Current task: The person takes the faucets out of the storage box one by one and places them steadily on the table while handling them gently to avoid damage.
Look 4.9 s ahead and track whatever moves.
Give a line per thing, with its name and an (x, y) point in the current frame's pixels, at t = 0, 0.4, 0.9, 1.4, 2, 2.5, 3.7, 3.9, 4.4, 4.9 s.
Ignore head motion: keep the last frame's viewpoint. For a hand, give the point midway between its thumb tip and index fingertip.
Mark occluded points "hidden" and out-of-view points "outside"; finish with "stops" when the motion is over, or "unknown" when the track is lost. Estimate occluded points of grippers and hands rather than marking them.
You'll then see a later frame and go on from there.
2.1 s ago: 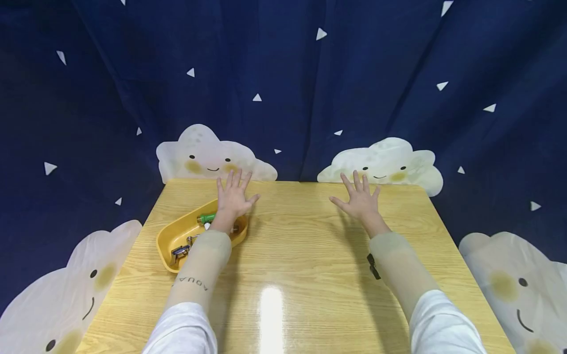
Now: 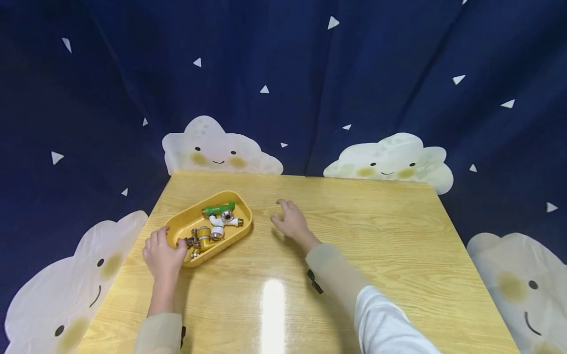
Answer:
yellow plastic storage box: (207, 228) (207, 228) (208, 229) (208, 228) (208, 228) (210, 229) (224, 230) (228, 230) (238, 229) (248, 228)
chrome metal faucet: (190, 241) (190, 241) (190, 241) (188, 241) (188, 241) (190, 241) (201, 240) (206, 238) (215, 236) (224, 234)
left hand: (176, 234) (173, 244) (173, 249) (174, 251) (175, 253) (176, 253) (189, 249) (193, 247) (203, 244) (212, 241)
right hand: (277, 209) (267, 213) (258, 216) (255, 215) (252, 215) (254, 218) (266, 222) (270, 220) (279, 227) (289, 228)

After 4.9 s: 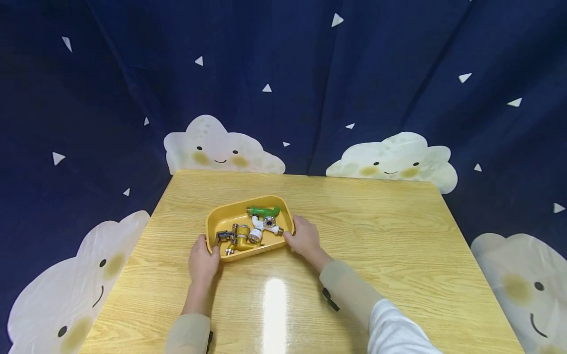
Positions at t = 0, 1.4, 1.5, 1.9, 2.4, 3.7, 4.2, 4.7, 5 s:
yellow plastic storage box: (250, 228) (280, 227) (284, 226) (293, 227) (305, 228) (334, 228) (340, 229) (346, 230) (349, 230)
chrome metal faucet: (227, 235) (256, 231) (259, 230) (268, 230) (279, 229) (306, 228) (312, 229) (318, 229) (320, 229)
left hand: (214, 241) (246, 235) (248, 235) (258, 236) (270, 236) (297, 233) (303, 232) (309, 231) (312, 231)
right hand: (292, 229) (321, 233) (323, 234) (333, 236) (346, 239) (375, 242) (383, 243) (390, 244) (393, 245)

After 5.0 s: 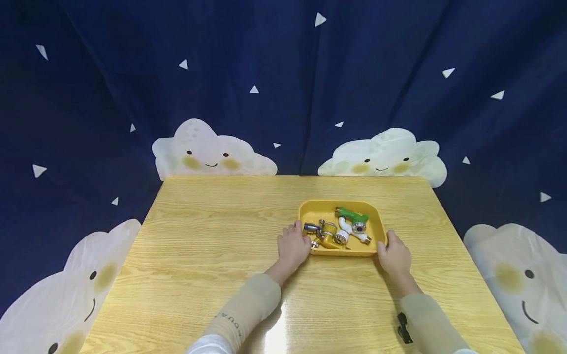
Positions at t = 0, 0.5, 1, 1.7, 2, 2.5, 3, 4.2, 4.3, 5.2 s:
left hand: (305, 231) (309, 230) (309, 230) (309, 231) (309, 230) (309, 230) (309, 231) (328, 216) (330, 216) (334, 223)
right hand: (386, 241) (391, 240) (390, 238) (386, 225) stops

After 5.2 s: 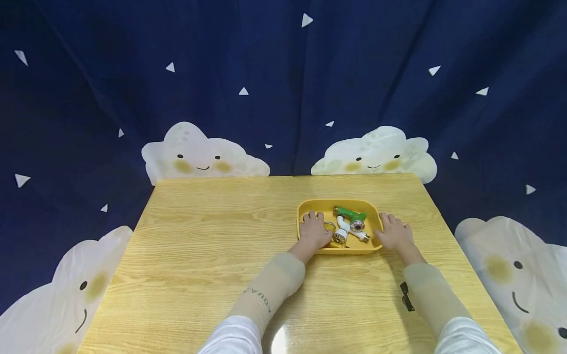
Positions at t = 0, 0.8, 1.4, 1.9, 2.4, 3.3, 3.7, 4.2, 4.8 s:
chrome metal faucet: hidden hidden hidden hidden (309, 223) (312, 220) (316, 217) (318, 213) (314, 202)
left hand: (328, 222) (326, 224) (326, 226) (326, 227) (327, 229) (329, 226) (329, 224) (330, 219) (324, 207)

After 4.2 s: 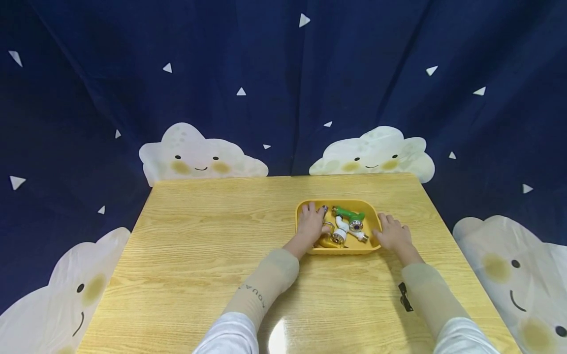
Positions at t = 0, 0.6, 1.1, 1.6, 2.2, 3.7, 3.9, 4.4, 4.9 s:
chrome metal faucet: (316, 213) (312, 202) (302, 194) (288, 192) (279, 199) (276, 211) stops
left hand: (329, 219) (323, 207) (312, 199) (298, 197) (289, 204) (283, 216) stops

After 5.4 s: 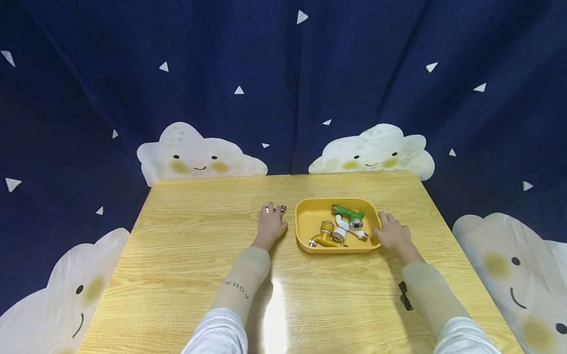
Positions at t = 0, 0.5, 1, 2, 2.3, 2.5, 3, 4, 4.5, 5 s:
left hand: (285, 214) (290, 198) (307, 198) unknown

